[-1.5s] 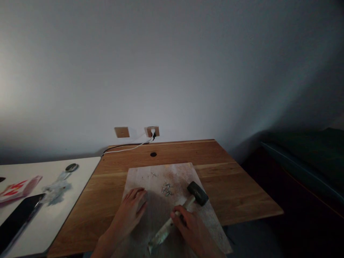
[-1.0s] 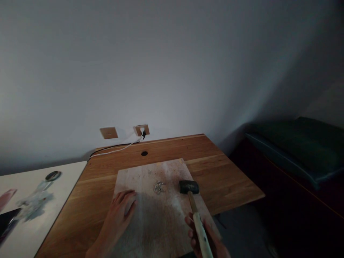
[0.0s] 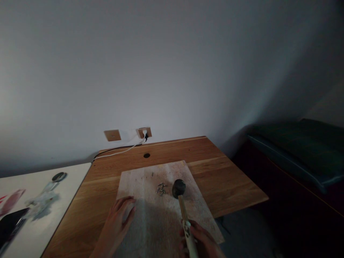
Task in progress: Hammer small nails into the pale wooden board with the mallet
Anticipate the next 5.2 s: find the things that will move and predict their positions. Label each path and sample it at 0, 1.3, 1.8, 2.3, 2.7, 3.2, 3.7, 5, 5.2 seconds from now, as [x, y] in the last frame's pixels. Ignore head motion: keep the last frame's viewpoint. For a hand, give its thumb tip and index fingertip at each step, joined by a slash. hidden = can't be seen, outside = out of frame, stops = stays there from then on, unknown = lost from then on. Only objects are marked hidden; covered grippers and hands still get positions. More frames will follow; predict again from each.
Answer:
black rubber mallet with wooden handle: [179, 190] [180, 191] [190, 199] [190, 200] [191, 200] [191, 197] [186, 167] stops
left hand: [133, 209]/[135, 203] [148, 179]/[150, 178] [162, 172]/[166, 173] [176, 170]/[178, 170] stops
right hand: [189, 226]/[184, 225] [186, 202]/[186, 205] [193, 209]/[194, 211] [193, 209]/[193, 211] [193, 210]/[193, 211] [193, 205]/[196, 213] [185, 173]/[186, 176] [186, 173]/[186, 175] [185, 170]/[185, 172]

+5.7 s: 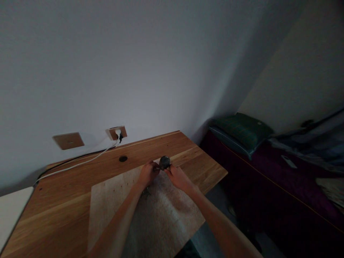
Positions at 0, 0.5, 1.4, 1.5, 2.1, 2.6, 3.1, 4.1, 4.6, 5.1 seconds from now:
left hand: [157, 170]/[159, 169] [156, 171]/[159, 168] [156, 170]/[160, 170] [157, 171]/[160, 169] [157, 171]/[160, 169] [157, 170]/[159, 169] [157, 170]/[160, 169] [156, 170]/[160, 169] [154, 171]/[155, 169] [144, 184]/[149, 183]

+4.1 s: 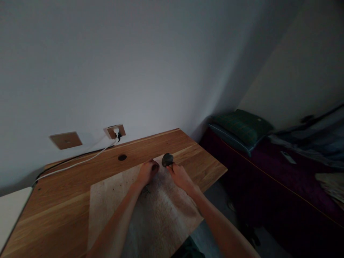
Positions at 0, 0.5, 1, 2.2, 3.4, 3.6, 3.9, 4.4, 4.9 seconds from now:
black rubber mallet with wooden handle: [168, 161] [168, 162] [168, 162] [168, 163] [157, 164] [157, 164] [166, 168] stops
left hand: [156, 168]/[159, 167] [153, 169]/[155, 167] [144, 182]/[148, 181] [150, 171]/[152, 170] [148, 172]/[152, 172] [148, 172]/[151, 172] [150, 172]/[151, 170] [146, 190]/[148, 188] [144, 171]/[145, 169]
right hand: [168, 167]/[169, 169] [169, 169]/[169, 170] [169, 169]/[169, 171] [170, 169]/[170, 171] [159, 171]/[159, 173] [158, 171]/[158, 174] [167, 174]/[167, 176] stops

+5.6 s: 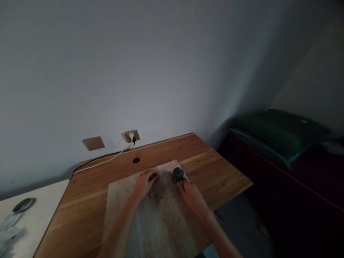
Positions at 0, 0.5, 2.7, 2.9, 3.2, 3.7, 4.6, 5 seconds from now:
black rubber mallet with wooden handle: [178, 176] [178, 175] [166, 179] [166, 180] [166, 180] [166, 180] [154, 173] [154, 173]
left hand: [155, 179]/[157, 177] [154, 179]/[157, 175] [146, 187]/[152, 186] [146, 181]/[151, 178] [146, 180]/[151, 178] [147, 182]/[150, 180] stops
right hand: [179, 182]/[178, 185] [179, 183]/[178, 184] [168, 187]/[168, 189] unknown

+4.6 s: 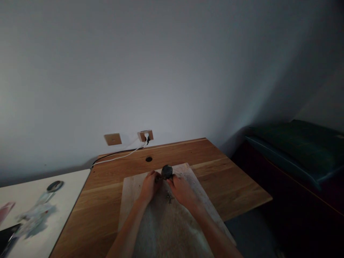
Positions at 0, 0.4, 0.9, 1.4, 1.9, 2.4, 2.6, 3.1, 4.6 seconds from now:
black rubber mallet with wooden handle: [167, 173] [167, 173] [166, 173] [172, 179] [173, 181] [173, 181] [173, 181] hidden hidden
left hand: [158, 181]/[162, 178] [158, 182]/[162, 179] [158, 182]/[162, 179] [159, 181]/[161, 177] [161, 200]/[169, 199] [150, 185]/[156, 183] [153, 181]/[156, 179] [153, 183]/[157, 180] [158, 185]/[160, 184]
right hand: [169, 179]/[170, 182] [169, 180]/[170, 182] [169, 180]/[169, 182] [174, 186]/[175, 188] [176, 188]/[176, 191] stops

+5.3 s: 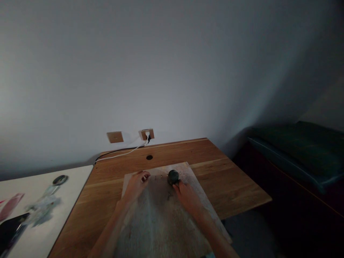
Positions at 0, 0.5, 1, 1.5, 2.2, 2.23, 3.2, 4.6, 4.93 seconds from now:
black rubber mallet with wooden handle: [173, 178] [173, 178] [165, 175] [156, 171] [154, 172] [154, 172] hidden [164, 176] [148, 172]
left hand: [147, 181]/[152, 179] [149, 179]/[151, 178] [149, 180]/[151, 178] [147, 182]/[150, 180] [146, 183]/[150, 181] [146, 183]/[150, 182] [166, 195]/[169, 198] [144, 181]/[145, 182] [142, 182]/[144, 182]

